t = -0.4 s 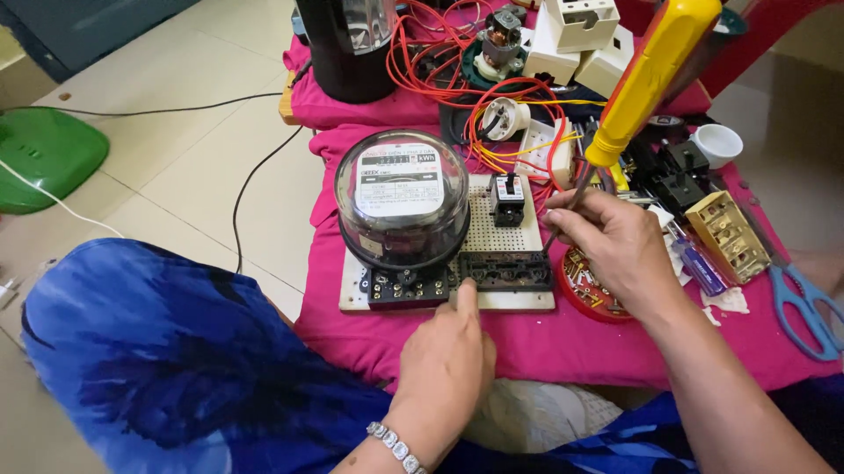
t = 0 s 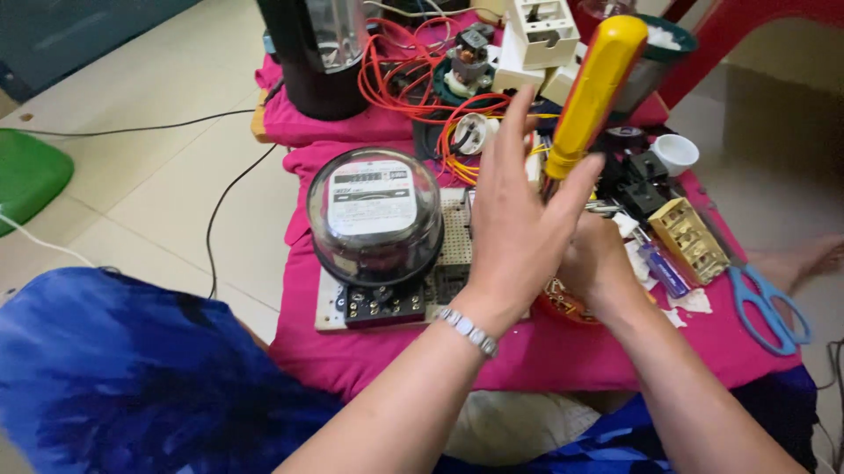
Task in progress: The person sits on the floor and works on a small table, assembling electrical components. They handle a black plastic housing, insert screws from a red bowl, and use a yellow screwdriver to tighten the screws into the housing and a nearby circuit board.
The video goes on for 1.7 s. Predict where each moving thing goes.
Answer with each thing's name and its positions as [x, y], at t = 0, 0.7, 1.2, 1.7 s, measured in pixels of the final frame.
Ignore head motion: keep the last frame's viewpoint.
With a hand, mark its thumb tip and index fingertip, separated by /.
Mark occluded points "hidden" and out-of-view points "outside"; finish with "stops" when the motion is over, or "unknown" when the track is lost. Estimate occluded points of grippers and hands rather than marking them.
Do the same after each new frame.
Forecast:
yellow screwdriver: [582, 116] [603, 118] [591, 107] [610, 118]
left hand: [594, 168]/[528, 91] [673, 125]/[673, 124] [650, 87]/[636, 81] [685, 113]/[691, 104]
right hand: [557, 241]/[540, 221] [531, 240]/[538, 245] [544, 246]/[546, 241] [531, 242]/[540, 252]

